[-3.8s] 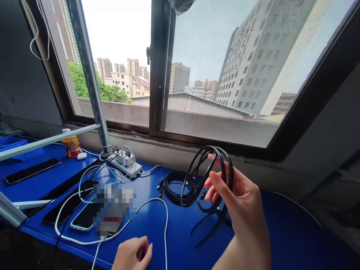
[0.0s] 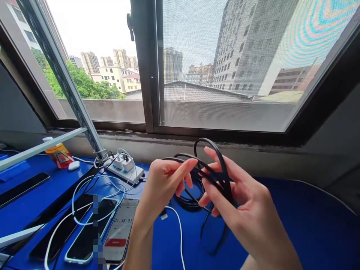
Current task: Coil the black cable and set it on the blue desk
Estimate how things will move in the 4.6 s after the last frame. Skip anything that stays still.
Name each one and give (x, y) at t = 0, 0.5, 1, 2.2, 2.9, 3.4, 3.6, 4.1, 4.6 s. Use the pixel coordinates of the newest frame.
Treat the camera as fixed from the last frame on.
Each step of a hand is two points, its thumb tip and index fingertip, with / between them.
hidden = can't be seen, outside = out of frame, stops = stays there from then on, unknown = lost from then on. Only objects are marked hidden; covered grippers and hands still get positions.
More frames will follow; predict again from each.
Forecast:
black cable: (208, 180) (216, 184) (211, 181) (228, 179) (201, 151) (207, 159) (206, 160) stops
left hand: (196, 157)/(189, 191) (200, 163)/(198, 145) (188, 145)/(168, 171) (221, 185)/(228, 180) (186, 139)/(186, 144) (196, 145)/(191, 156) (178, 134)/(183, 158) (188, 139)/(183, 160) (195, 148)/(182, 168)
right hand: (202, 176)/(201, 150) (212, 189)/(209, 173) (221, 186)/(223, 155) (238, 184)/(260, 168) (212, 141)/(212, 138) (223, 144)/(219, 134) (224, 143)/(218, 132) (220, 144)/(213, 138) (216, 144)/(219, 135)

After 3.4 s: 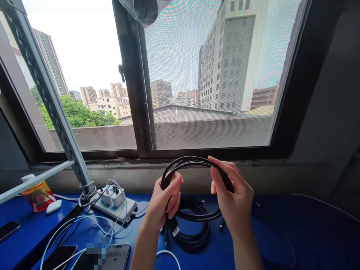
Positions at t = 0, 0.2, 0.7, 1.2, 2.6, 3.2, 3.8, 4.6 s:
black cable: (197, 187) (196, 189) (198, 189) (198, 191) (188, 199) (185, 193) (189, 210) (189, 210)
left hand: (183, 174)/(182, 185) (164, 164)/(174, 188) (175, 167)/(174, 189) (182, 177)/(173, 200) (157, 171)/(156, 195) (164, 164)/(160, 192) (176, 209)/(176, 204) (174, 201)/(176, 189)
right hand: (210, 169)/(205, 159) (211, 168)/(203, 157) (207, 169)/(200, 163) (204, 170)/(206, 160) (196, 183)/(188, 181) (198, 184)/(200, 163) (197, 197)/(193, 189) (198, 198)/(191, 188)

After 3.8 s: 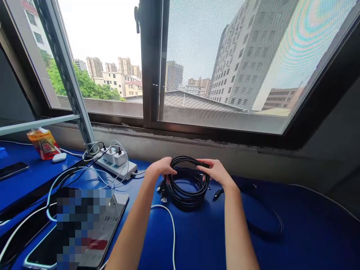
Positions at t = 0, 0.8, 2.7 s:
left hand: (175, 174)/(176, 169) (173, 168)/(176, 159) (173, 173)/(170, 171)

